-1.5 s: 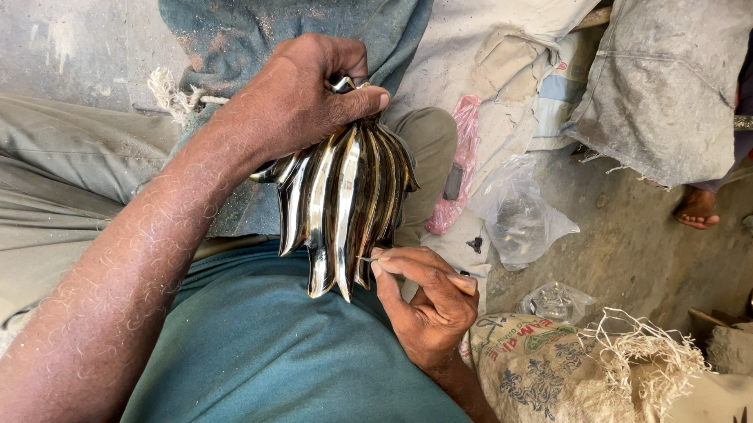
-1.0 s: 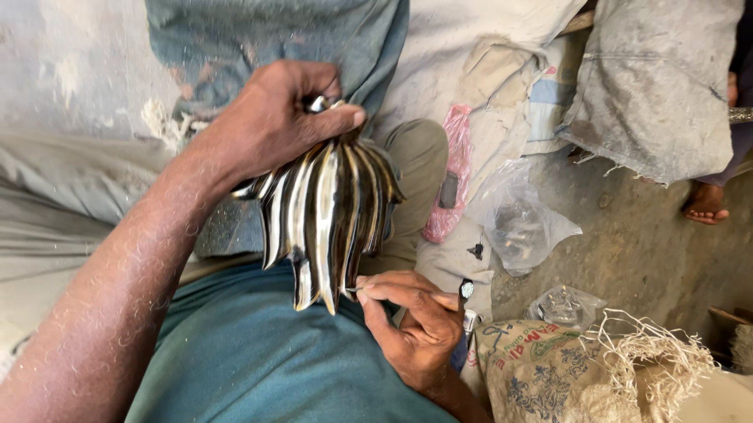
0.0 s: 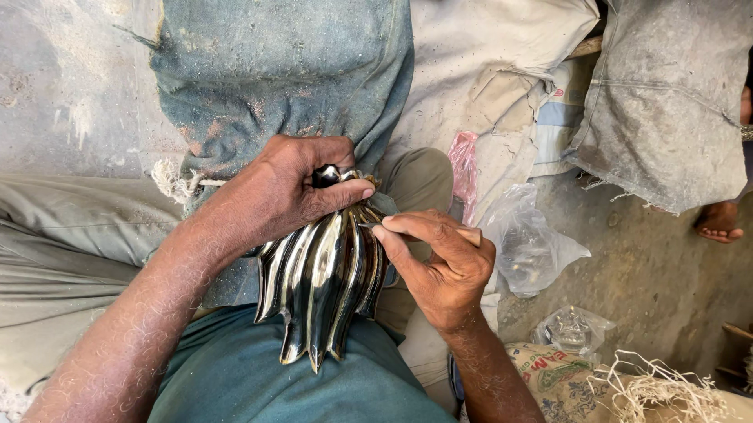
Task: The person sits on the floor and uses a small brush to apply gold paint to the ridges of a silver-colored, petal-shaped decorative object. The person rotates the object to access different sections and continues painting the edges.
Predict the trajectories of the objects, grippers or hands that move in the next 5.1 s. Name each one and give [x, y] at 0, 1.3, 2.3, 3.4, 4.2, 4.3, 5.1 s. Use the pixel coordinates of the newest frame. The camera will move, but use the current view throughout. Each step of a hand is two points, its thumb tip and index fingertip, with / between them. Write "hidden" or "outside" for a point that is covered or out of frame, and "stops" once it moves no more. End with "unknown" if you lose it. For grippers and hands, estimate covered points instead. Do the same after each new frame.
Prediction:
small thin brush: [424, 231] [416, 275] [412, 285] [406, 307] [405, 307] [405, 312] [405, 322]
right hand: [379, 232]/[392, 218] [381, 271]/[392, 263] [375, 275]/[386, 273] [372, 293]/[382, 294] [370, 297]/[382, 293] [369, 299]/[381, 299] [378, 316]/[389, 309]

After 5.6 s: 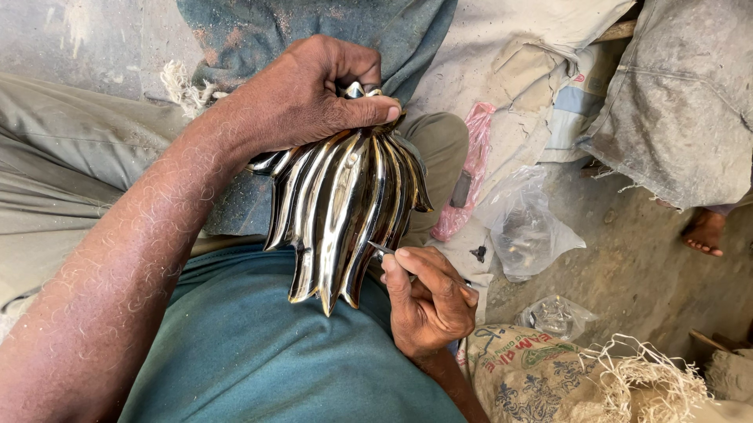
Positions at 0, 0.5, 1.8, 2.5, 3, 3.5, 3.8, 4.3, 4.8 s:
small thin brush: [419, 264] [414, 275] [405, 284] [402, 288] [446, 263] [444, 230] [459, 163] [440, 120] [437, 118]
left hand: [394, 114]/[365, 112] [392, 109]/[360, 107] [396, 109]/[358, 107] [397, 108]/[363, 106] [396, 106]/[357, 109] [398, 98]/[362, 111] [391, 84]/[353, 108] [386, 91]/[355, 109] [387, 90]/[361, 108]
right hand: [388, 261]/[403, 252] [381, 265]/[395, 260] [368, 281]/[381, 275] [370, 289]/[379, 287] [429, 265]/[445, 256] [412, 232]/[434, 215] [415, 165]/[437, 144] [392, 124]/[403, 106] [390, 126]/[402, 110]

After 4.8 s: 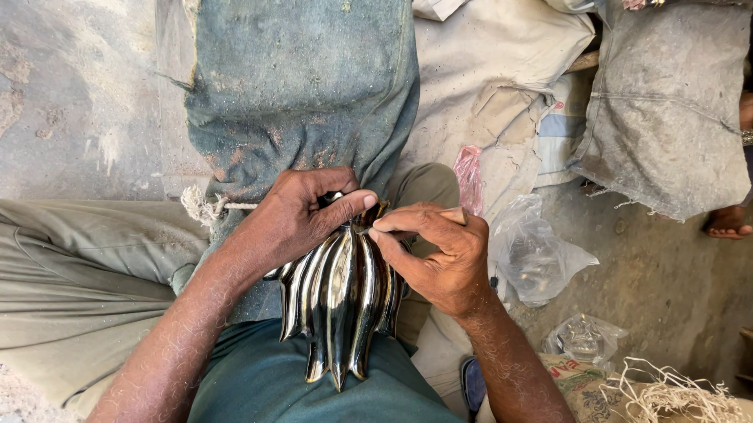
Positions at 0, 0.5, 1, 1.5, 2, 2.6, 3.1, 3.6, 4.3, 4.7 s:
shiny petal-shaped metal ornament: [339, 288] [340, 288] [338, 287] [338, 289] [339, 288] [342, 285] [345, 280] [349, 277] [351, 274] [354, 272]
small thin brush: [414, 223] [420, 236] [422, 271] [421, 269] [422, 278] [423, 294] [423, 306] [425, 318] [421, 328] [424, 340]
right hand: [376, 234]/[383, 225] [382, 248]/[389, 243] [382, 269]/[389, 256] [381, 267]/[389, 257] [384, 277]/[390, 270] [385, 286]/[394, 281] [385, 298]/[395, 295] [385, 308]/[397, 304] [382, 318]/[394, 316] [386, 328]/[401, 324]

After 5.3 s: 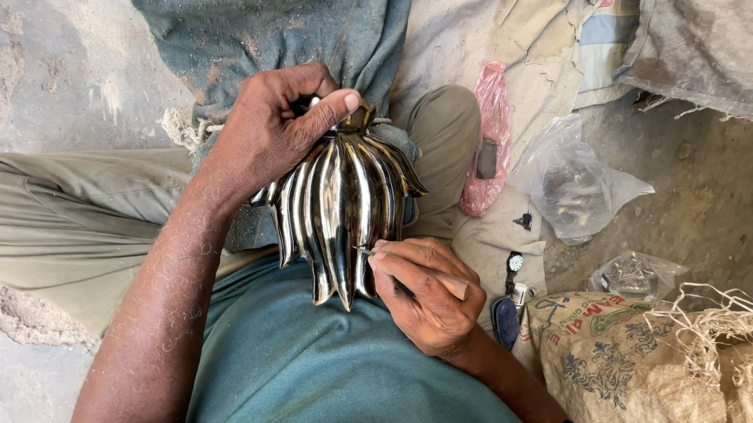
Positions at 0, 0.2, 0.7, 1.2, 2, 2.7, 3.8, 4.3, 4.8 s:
shiny petal-shaped metal ornament: [339, 202] [339, 200] [338, 199] [340, 198] [337, 203] [317, 213] [315, 209] [324, 206] [325, 202]
small thin brush: [413, 269] [413, 271] [414, 275] [416, 281] [420, 283] [402, 153] [404, 171] [409, 189] [411, 196]
right hand: [372, 265]/[380, 254] [371, 270]/[379, 258] [371, 272]/[379, 261] [372, 280]/[382, 273] [378, 282]/[390, 276] [359, 158]/[365, 140] [367, 179]/[370, 167] [368, 187]/[375, 173] [371, 194]/[379, 182]

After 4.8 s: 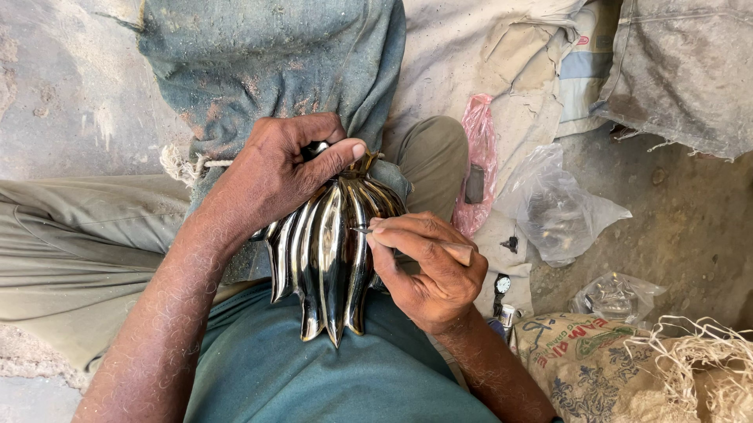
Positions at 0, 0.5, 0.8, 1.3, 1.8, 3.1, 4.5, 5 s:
shiny petal-shaped metal ornament: [328, 243] [333, 239] [335, 238] [339, 237] [338, 236] [337, 235] stops
small thin brush: [413, 241] [415, 256] [415, 266] [415, 274] [411, 281] [411, 299] [408, 307] [409, 317]
left hand: [360, 149]/[336, 167] [361, 146]/[336, 162] [365, 146]/[339, 160] [365, 143]/[337, 154] [362, 142]/[336, 154] [359, 140]/[334, 155] [355, 133]/[329, 146] [355, 133]/[330, 148]
right hand: [374, 237]/[382, 229] [374, 249]/[385, 243] [372, 256]/[385, 250] [375, 264]/[385, 259] [372, 274]/[383, 266] [369, 297]/[380, 288] [370, 306]/[378, 298] [368, 317]/[376, 312]

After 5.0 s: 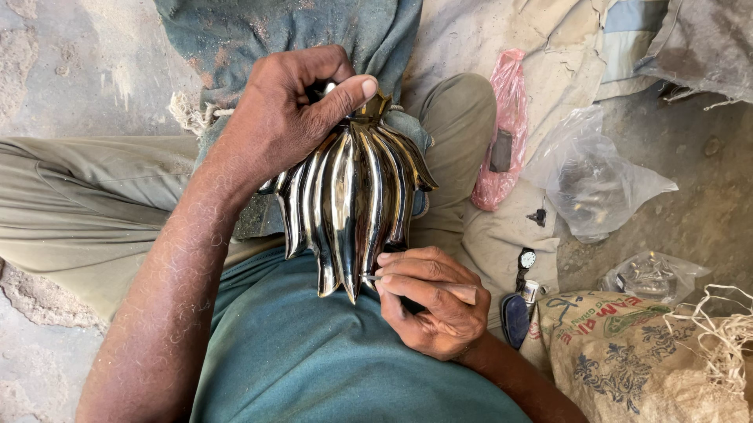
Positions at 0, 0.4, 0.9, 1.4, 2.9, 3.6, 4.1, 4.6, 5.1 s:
shiny petal-shaped metal ornament: [347, 193] [352, 198] [334, 215] [316, 209] [331, 210] [344, 208] [334, 207] [337, 204] [338, 202]
small thin brush: [421, 286] [423, 268] [419, 182] [404, 163] [382, 165] [388, 170] [382, 172] [377, 189] [376, 201]
left hand: [370, 86]/[342, 105] [378, 97]/[351, 104] [375, 116]/[324, 133] [354, 112]/[320, 122] [359, 98]/[366, 98] [361, 92]/[370, 95] [359, 89]/[365, 90] [358, 79]/[367, 82] [358, 78]/[367, 81]
right hand: [378, 285]/[387, 278] [384, 268]/[400, 259] [386, 188]/[396, 175] [389, 168]/[396, 154] [346, 168]/[344, 156] [350, 167]/[351, 150] [346, 177]/[342, 157] [342, 189]/[336, 171] [344, 200]/[335, 189]

